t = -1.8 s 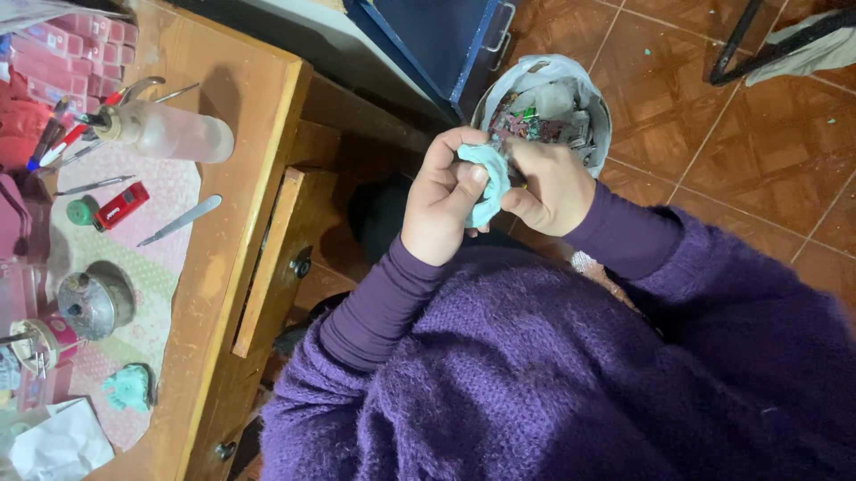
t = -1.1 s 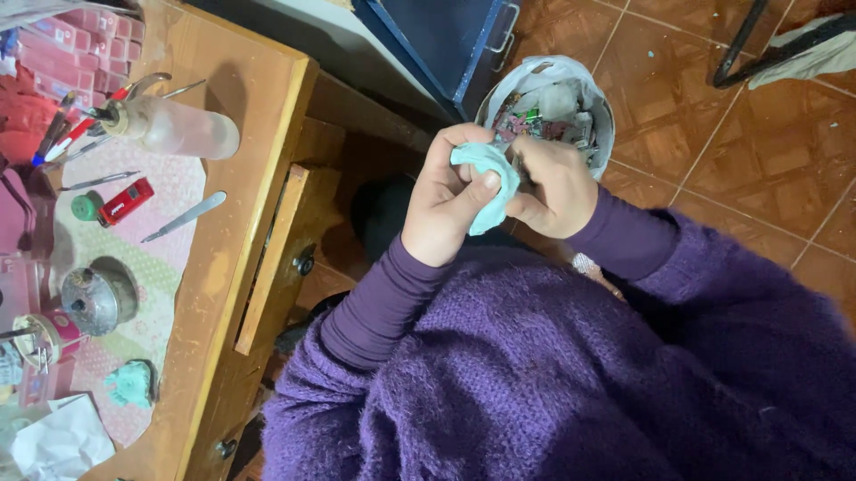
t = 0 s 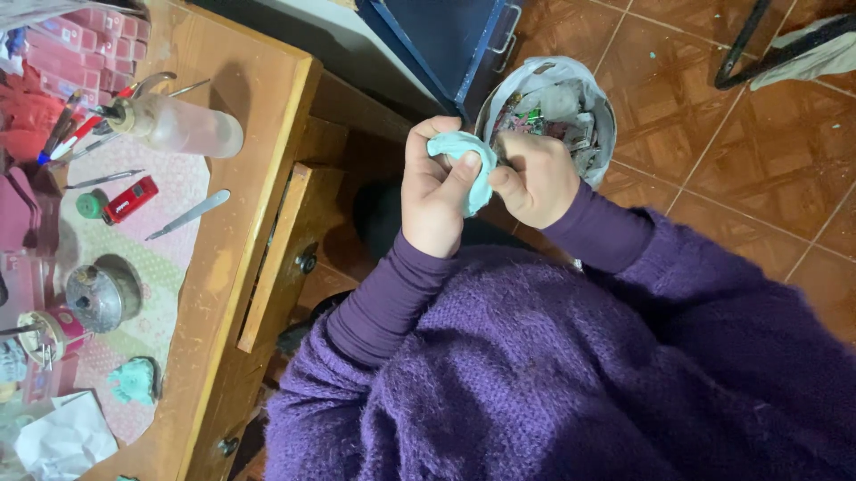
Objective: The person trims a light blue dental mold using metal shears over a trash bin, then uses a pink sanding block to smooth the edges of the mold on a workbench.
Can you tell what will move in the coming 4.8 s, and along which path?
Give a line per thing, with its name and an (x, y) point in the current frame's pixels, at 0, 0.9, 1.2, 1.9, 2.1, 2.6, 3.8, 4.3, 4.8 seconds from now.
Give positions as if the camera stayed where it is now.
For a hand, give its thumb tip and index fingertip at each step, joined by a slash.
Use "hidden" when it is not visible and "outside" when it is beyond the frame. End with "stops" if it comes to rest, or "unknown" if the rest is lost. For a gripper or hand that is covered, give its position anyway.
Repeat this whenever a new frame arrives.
light blue U-shaped dental mold: (476, 160) (476, 156) (486, 166) (482, 158) (471, 144) (477, 151) (463, 136) (474, 153) (476, 153)
yellow-handled cutter: hidden (502, 177) (514, 153) (515, 188) (507, 175) (509, 181) hidden (512, 145) hidden
left hand: (467, 153)/(452, 127) (461, 148)/(448, 122) (473, 162)/(453, 139) (471, 152)/(475, 126) (453, 142)/(455, 116) (462, 145)/(462, 122) (448, 139)/(444, 112) (472, 159)/(466, 133) (477, 159)/(472, 136)
right hand: (482, 174)/(514, 174) (486, 200)/(504, 175) (512, 235)/(506, 147) (492, 240)/(496, 184) (483, 198)/(508, 176) (485, 213)/(506, 172) (481, 184)/(508, 173) (495, 200)/(519, 146) (491, 172)/(521, 175)

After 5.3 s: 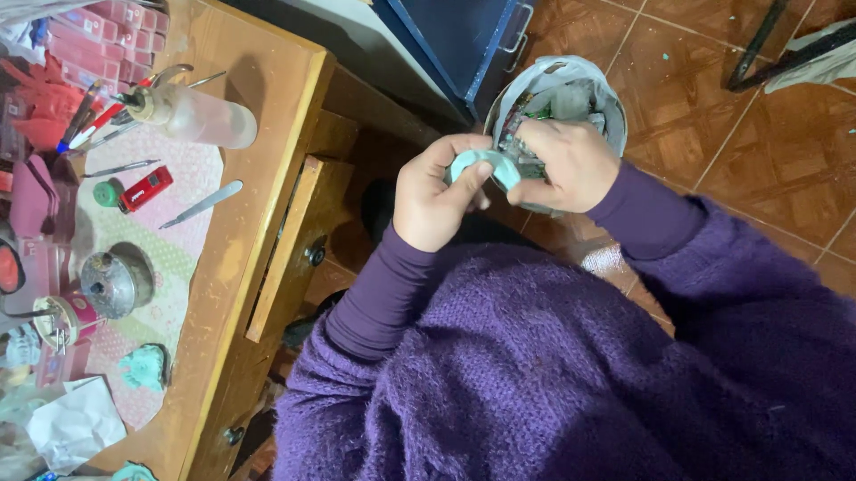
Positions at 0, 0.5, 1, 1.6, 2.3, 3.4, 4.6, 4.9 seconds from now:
light blue U-shaped dental mold: (486, 160) (479, 157) (488, 185) (498, 187) (494, 160) (511, 194) (506, 192) (499, 183)
yellow-handled cutter: hidden hidden hidden (523, 150) (671, 136) hidden (546, 181) hidden
left hand: (489, 165)/(489, 146) (480, 160)/(481, 140) (488, 166)/(493, 153) (489, 160)/(502, 155) (525, 204)/(495, 96) (535, 247)/(519, 128) (528, 226)/(522, 125) (532, 222)/(516, 120)
right hand: (499, 205)/(523, 151) (499, 194)/(537, 164) (503, 181)/(531, 141) (510, 170)/(549, 150) (586, 144)/(586, 132) (525, 197)/(556, 139) (531, 263)/(544, 174) (532, 251)/(536, 178)

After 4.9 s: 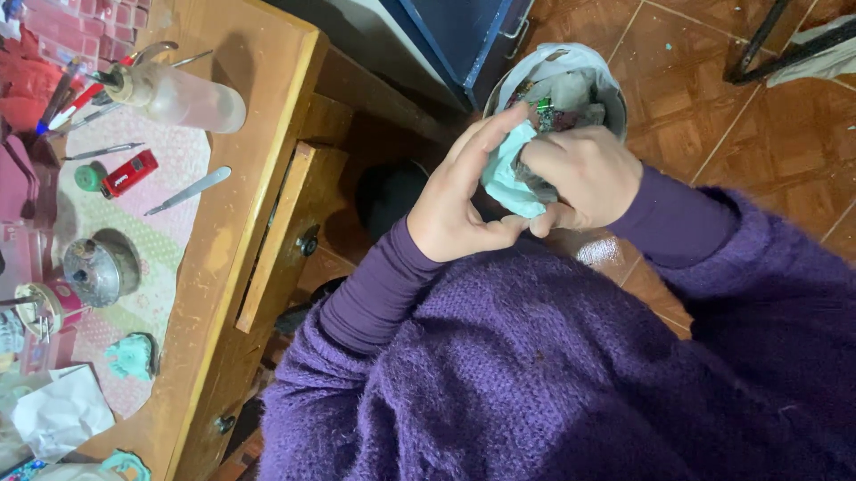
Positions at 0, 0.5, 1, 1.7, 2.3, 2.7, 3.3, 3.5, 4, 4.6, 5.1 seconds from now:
light blue U-shaped dental mold: (506, 174) (504, 166) (490, 162) (307, 254) (195, 310) (157, 315) stops
light blue rounded dental mold: (130, 357) (130, 357) (130, 357) (130, 357) (130, 357) (181, 347) (247, 262) (375, 167) (536, 134) (525, 150) (506, 158)
yellow-handled cutter: hidden hidden hidden (600, 160) (568, 134) (583, 115) (495, 108) (518, 137) (605, 118) (569, 121) (540, 142)
left hand: (536, 214)/(524, 108) (509, 193)/(513, 109) (511, 167)/(491, 102) (491, 159)/(473, 129) (224, 272)/(148, 305) (177, 352)/(152, 353) (261, 266)/(228, 219) (390, 180)/(381, 124) (541, 193)/(546, 78) (543, 209)/(544, 103) (527, 199)/(515, 122)
right hand: (535, 244)/(539, 169) (529, 206)/(544, 198) (528, 169)/(558, 192) (583, 178)/(571, 169) (564, 149)/(570, 112) (588, 132)/(589, 97) (509, 124)/(493, 99) (511, 119)/(488, 115) (537, 212)/(589, 107) (524, 224)/(566, 119) (515, 200)/(537, 164)

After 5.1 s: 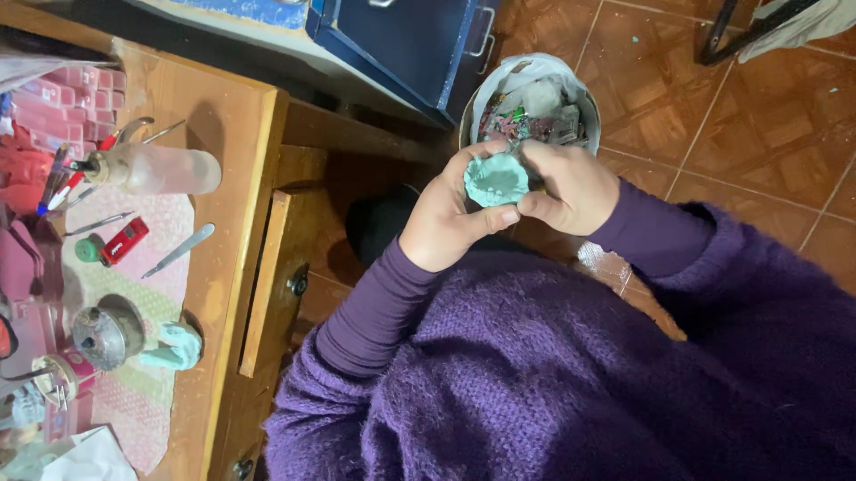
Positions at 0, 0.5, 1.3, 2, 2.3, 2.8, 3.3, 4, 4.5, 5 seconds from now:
light blue rounded dental mold: (496, 180) (478, 176) (478, 182) (484, 197) (480, 190) (482, 183) (500, 198) stops
yellow-handled cutter: (527, 160) hidden hidden (516, 173) (520, 180) (527, 193) (535, 207) hidden hidden (514, 158)
left hand: (522, 216)/(501, 145) (506, 199)/(477, 149) (504, 211)/(476, 155) (512, 245)/(494, 143) (510, 230)/(487, 147) (519, 214)/(476, 141) (535, 237)/(483, 158) (530, 233)/(508, 172) (528, 218)/(500, 163) (531, 243)/(498, 153)
right hand: (510, 218)/(529, 180) (500, 186)/(529, 198) (496, 198)/(530, 200) (508, 257)/(515, 167) (496, 222)/(527, 197) (512, 190)/(528, 206) (520, 194)/(511, 175) (520, 213)/(518, 193) (510, 203)/(528, 212) (506, 202)/(526, 183)

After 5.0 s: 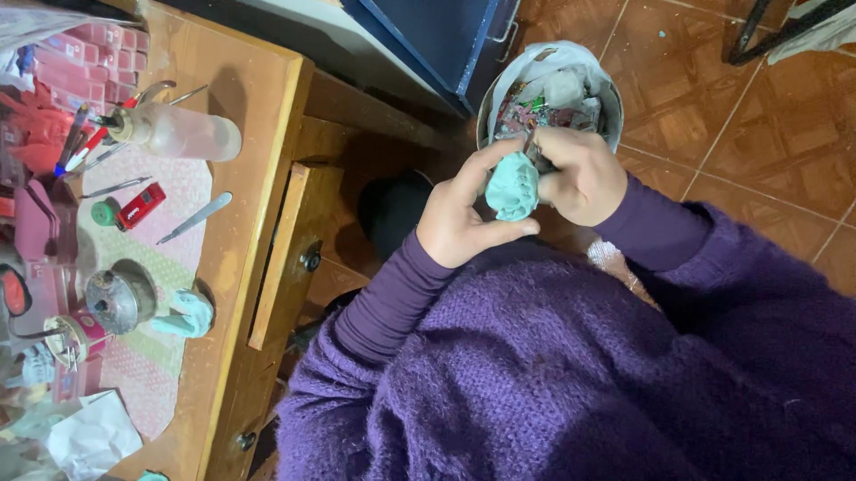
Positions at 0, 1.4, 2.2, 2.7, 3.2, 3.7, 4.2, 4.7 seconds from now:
light blue rounded dental mold: (512, 186) (502, 182) (513, 207) (504, 191) (490, 187) (485, 177) (477, 161) (339, 253)
yellow-handled cutter: (531, 144) hidden (532, 174) (534, 176) (536, 178) (523, 166) (583, 141) (625, 90)
left hand: (545, 232)/(516, 138) (542, 234)/(514, 143) (511, 204)/(517, 163) (503, 189)/(508, 152) (494, 187)/(479, 152) (491, 172)/(488, 141) (502, 205)/(465, 122) (408, 242)/(334, 194)
right hand: (522, 189)/(542, 171) (509, 214)/(544, 194) (533, 278)/(539, 176) (528, 253)/(531, 181) (524, 244)/(532, 171) (510, 192)/(533, 184) (585, 151)/(579, 133) (614, 103)/(641, 85)

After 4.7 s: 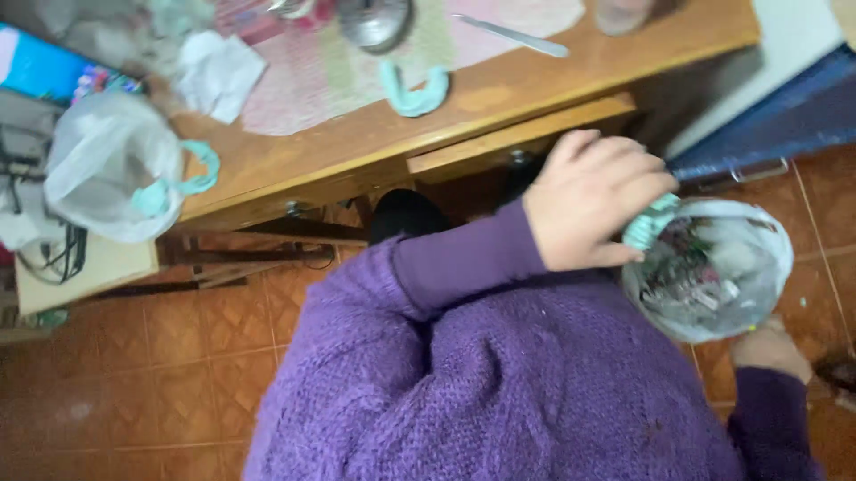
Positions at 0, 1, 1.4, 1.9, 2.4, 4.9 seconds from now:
light blue rounded dental mold: (650, 223) (361, 115) stops
yellow-handled cutter: (752, 327) (573, 209) (543, 213) (566, 185) hidden hidden
wooden drawer: (522, 144) (544, 179) (561, 205) (561, 210) (545, 151) (545, 151)
left hand: (628, 259)/(672, 178) (329, 164)/(308, 94) (363, 210)/(375, 172) (350, 229)/(357, 209) (370, 228)/(376, 213) (355, 134)/(326, 89)
right hand: (735, 325)/(761, 337) (581, 221)/(554, 199) (526, 233)/(536, 196) (576, 253)/(582, 166) (542, 146)/(601, 104) outside

